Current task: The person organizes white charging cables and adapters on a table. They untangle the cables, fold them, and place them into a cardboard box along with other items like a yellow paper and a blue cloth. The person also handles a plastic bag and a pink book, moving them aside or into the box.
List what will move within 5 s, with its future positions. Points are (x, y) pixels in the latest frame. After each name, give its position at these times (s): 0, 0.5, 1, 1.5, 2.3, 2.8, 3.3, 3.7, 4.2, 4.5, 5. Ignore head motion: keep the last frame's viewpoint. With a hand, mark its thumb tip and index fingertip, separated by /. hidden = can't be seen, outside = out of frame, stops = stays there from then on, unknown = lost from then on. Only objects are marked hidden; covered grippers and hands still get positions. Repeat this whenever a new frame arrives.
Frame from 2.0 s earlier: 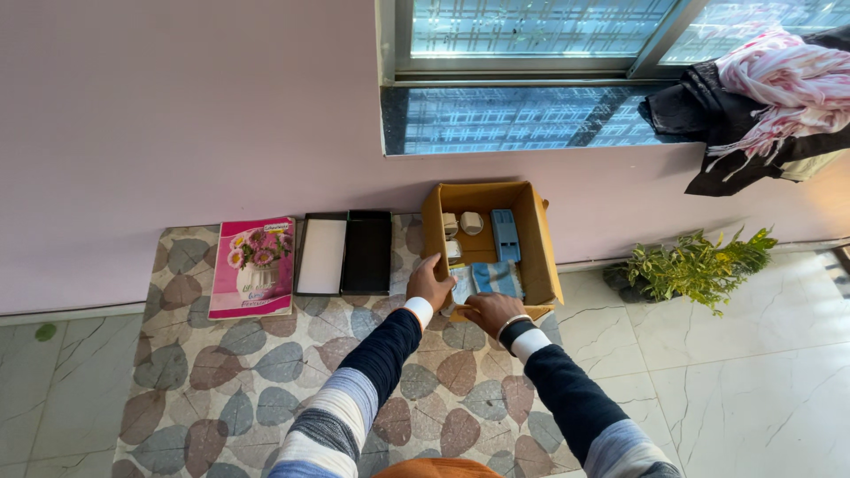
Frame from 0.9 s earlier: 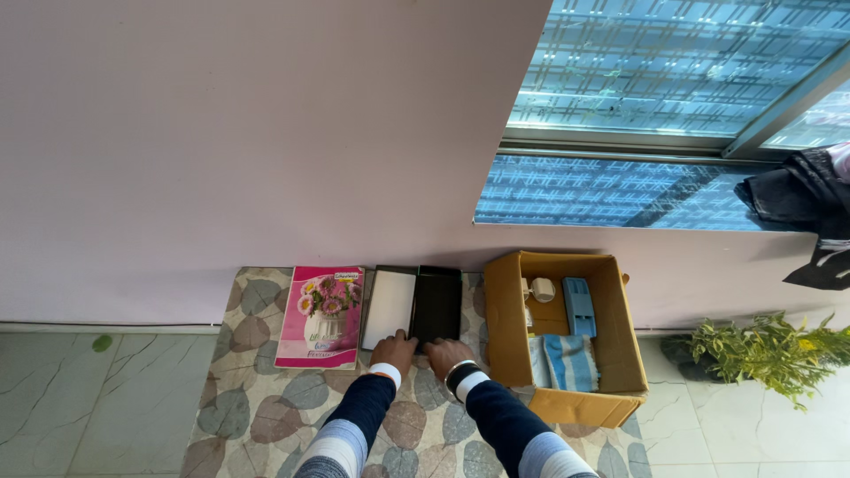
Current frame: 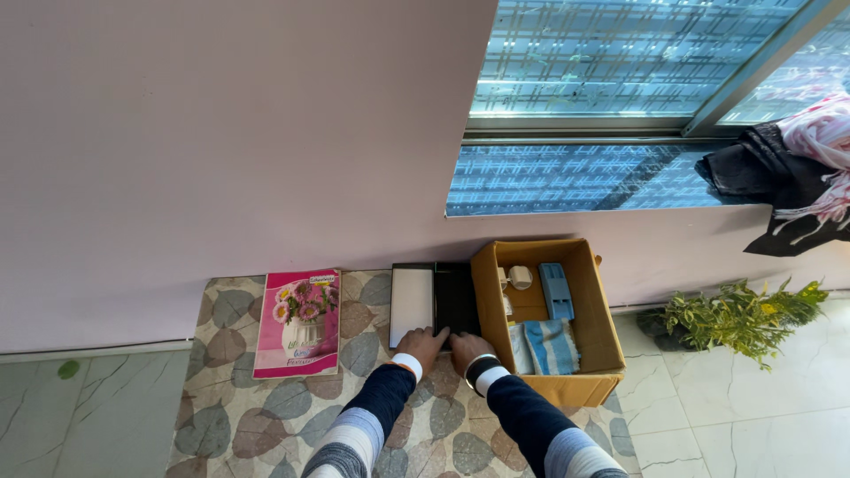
pink book with flower cover: (299, 323) (299, 323) (318, 320) (284, 318) (261, 319) (230, 330) stops
blue and white striped cloth: (550, 347) (550, 347) (550, 347) (550, 347) (550, 347) (550, 347) (550, 347) (526, 352) (517, 346) (539, 336) (557, 363)
clear plastic bag with black print: (519, 349) (519, 349) (519, 349) (519, 349) (519, 349) (519, 349) (519, 349) (519, 349) (533, 356) (540, 361) (532, 408)
left hand: (430, 353)/(445, 329) (375, 348)/(373, 318) (320, 369)/(325, 345) (275, 366)/(286, 347) (262, 365)/(267, 345) (359, 356)/(369, 333) (478, 362)/(491, 348) (507, 343)/(510, 337) (512, 347)/(507, 330) (540, 350)/(536, 314) (540, 349)/(526, 337)
right hand: (459, 351)/(456, 344) (393, 345)/(388, 329) (363, 360)/(362, 313) (335, 360)/(332, 321) (317, 359)/(318, 322) (378, 362)/(387, 318) (504, 356)/(511, 323) (539, 337)/(534, 321) (517, 337)/(517, 325) (537, 341)/(534, 322) (542, 328)/(534, 318)

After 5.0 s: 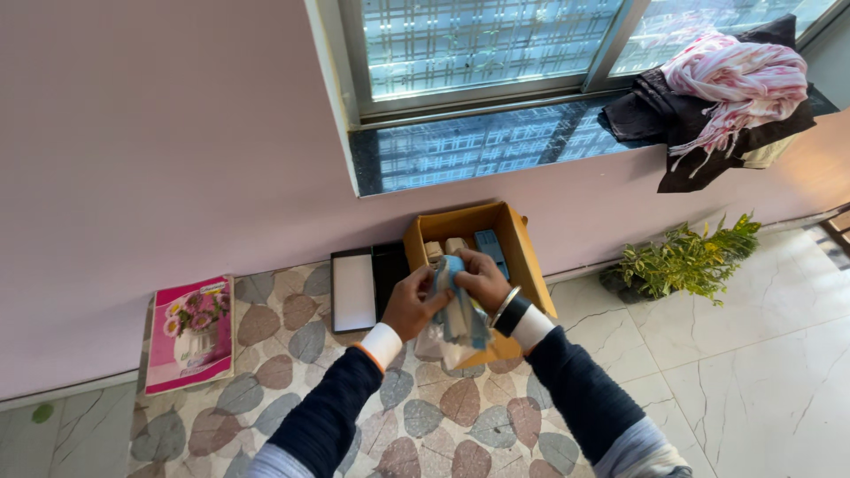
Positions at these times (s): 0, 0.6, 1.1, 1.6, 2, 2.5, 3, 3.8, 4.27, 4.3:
blue and white striped cloth: (458, 300) (383, 375) (387, 353) stops
clear plastic bag with black print: (438, 340) (359, 407) (353, 394) (352, 381) (348, 377) (366, 386) (353, 388) stops
left hand: (450, 294)/(441, 287) (346, 378)/(340, 375) (333, 368)/(340, 367) (318, 376)/(327, 365) (285, 398)/(309, 384) (332, 408)/(304, 396) (446, 309)/(443, 299) (463, 311)/(447, 303) (458, 319)/(447, 313) (457, 319)/(447, 312)
right hand: (455, 278)/(449, 271) (399, 364)/(403, 342) (381, 401)/(382, 383) (360, 366)/(357, 371) (400, 364)/(398, 366) (421, 380)/(424, 375) (483, 287)/(487, 282) (473, 315)/(484, 309) stops

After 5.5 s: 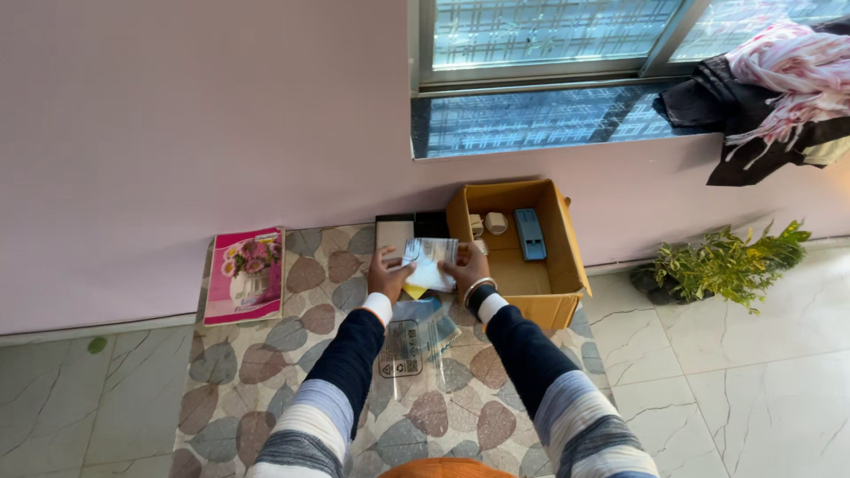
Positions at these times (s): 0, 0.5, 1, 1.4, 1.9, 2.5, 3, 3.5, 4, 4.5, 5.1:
clear pouch with yellow paper: (429, 266) (396, 338) stops
white charger with cable: (479, 247) (479, 247) (479, 247) (479, 247) (479, 247) (459, 258) (461, 265) (471, 258) (484, 234) (484, 219) (405, 313)
left hand: (415, 265)/(396, 248) (392, 341)/(378, 330) (386, 329)/(370, 314) (439, 252)/(435, 249) (495, 255)/(489, 254) (458, 258)/(446, 269) (465, 253)/(449, 269) (466, 246)/(474, 262) (481, 241)/(473, 238) (481, 223)/(471, 217) (403, 313)/(394, 312)
right hand: (441, 261)/(453, 248) (411, 337)/(426, 320) (427, 328)/(443, 311) (471, 280)/(472, 280) (506, 255)/(509, 254) (462, 261)/(467, 257) (464, 262)/(468, 267) (475, 266)/(477, 266) (489, 241)/(493, 236) (494, 221)/(495, 214) (406, 313)/(411, 308)

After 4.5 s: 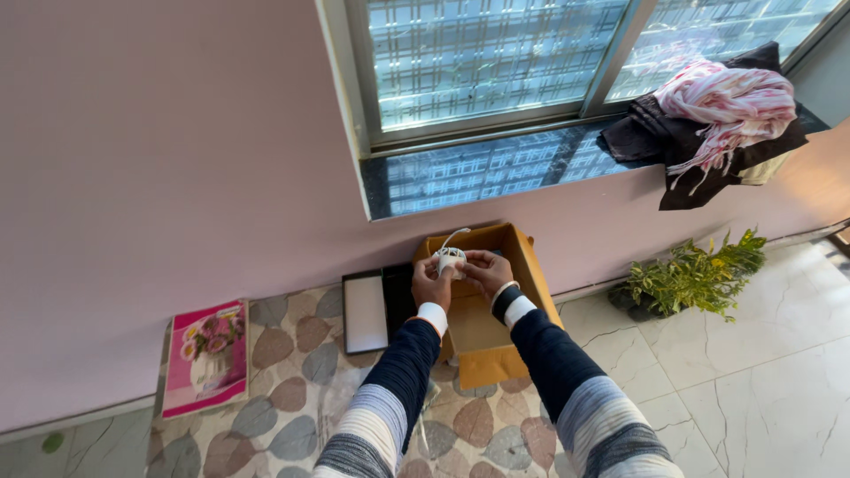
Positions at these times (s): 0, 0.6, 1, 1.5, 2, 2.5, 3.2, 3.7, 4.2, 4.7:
white charger with cable: (450, 262) (382, 370) (389, 375) (384, 392) stops
white charger with cable: (457, 258) (457, 258) (457, 258) (457, 258) (457, 258) (457, 258) (442, 264) (457, 246) (455, 266) (356, 348)
left hand: (450, 265)/(439, 259) (381, 368)/(373, 367) (391, 380)/(383, 377) (387, 360)/(378, 349) (461, 286)/(460, 281) (443, 283)/(449, 293) (435, 291)/(439, 293) (452, 264)/(444, 270) (451, 267)/(428, 259) (364, 334)/(352, 330)
right hand: (461, 262)/(462, 254) (385, 367)/(391, 360) (398, 381)/(408, 374) (419, 369)/(421, 356) (476, 289)/(475, 285) (460, 277)/(461, 268) (443, 286)/(449, 277) (460, 263)/(466, 255) (461, 269)/(468, 255) (375, 334)/(381, 319)

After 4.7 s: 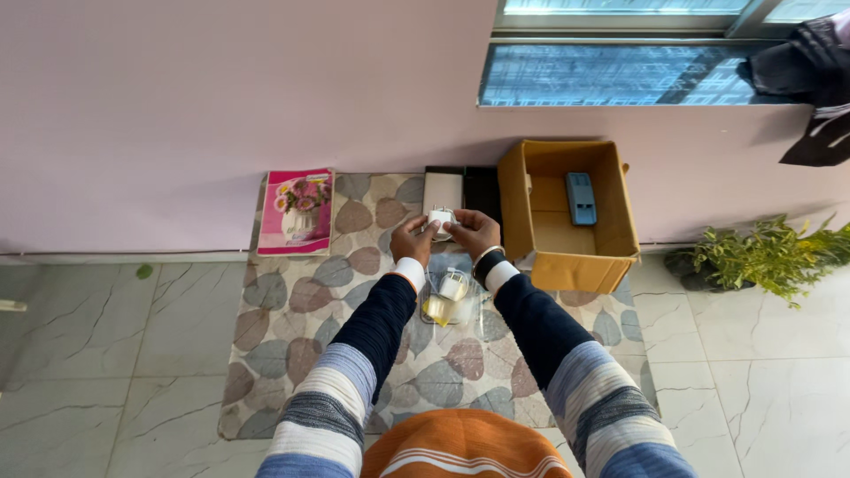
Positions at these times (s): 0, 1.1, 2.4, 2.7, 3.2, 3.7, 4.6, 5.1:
white charger with cable: (441, 220) (403, 293) (399, 305) stops
white charger with cable: (529, 183) (529, 183) (529, 183) (529, 183) (529, 183) (502, 190) (548, 179) (553, 168)
left hand: (438, 222)/(425, 218) (408, 300)/(391, 293) (552, 232)/(542, 227) (537, 223)/(525, 220) (492, 220)/(477, 221) (487, 214)/(474, 230) (526, 208)/(515, 211) (529, 184)/(516, 180)
right hand: (447, 225)/(454, 215) (414, 302)/(425, 295) (551, 233)/(548, 232) (541, 222)/(541, 221) (506, 224)/(504, 223) (482, 227)/(484, 227) (538, 203)/(540, 201) (546, 182)/(549, 176)

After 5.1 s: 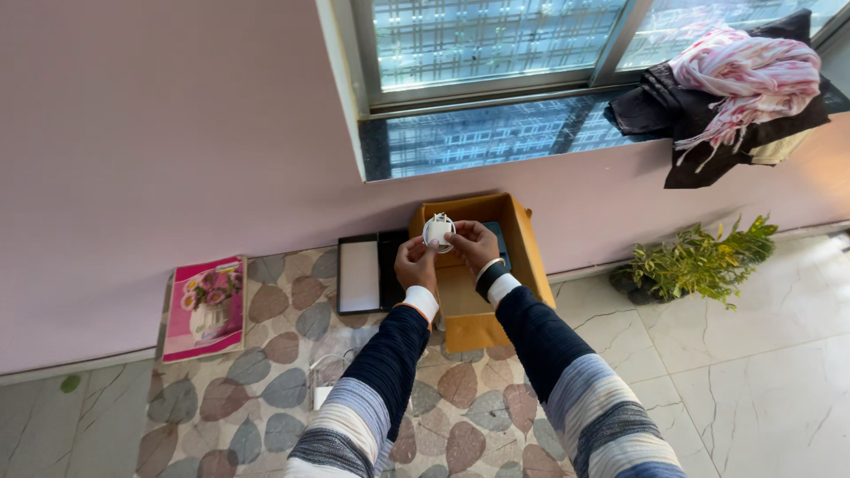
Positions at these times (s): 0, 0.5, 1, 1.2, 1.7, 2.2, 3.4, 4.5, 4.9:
white charger with cable: (369, 352) (369, 352) (369, 352) (369, 352) (369, 352) (369, 352) (365, 333) stops
white charger with cable: (323, 397) (323, 397) (323, 397) (323, 397) (323, 397) (323, 397) hidden (345, 394) (342, 391)
white charger with cable: (438, 232) (340, 310) (353, 400) (369, 409) (374, 406) (377, 395) stops
left hand: (435, 240)/(423, 237) (357, 299)/(345, 294) (376, 394)/(362, 391) (385, 405)/(374, 404) (355, 399)/(351, 400) (340, 369)/(336, 350) (377, 378)/(365, 372) (351, 362)/(348, 365) (362, 340)/(362, 345)
right hand: (450, 235)/(453, 227) (368, 292)/(374, 280) (383, 389)/(386, 370) (395, 397)/(399, 378) (392, 383)/(396, 372) (382, 372)/(381, 344) (372, 350)/(376, 324) (382, 380)/(393, 370) (368, 351)/(368, 345)

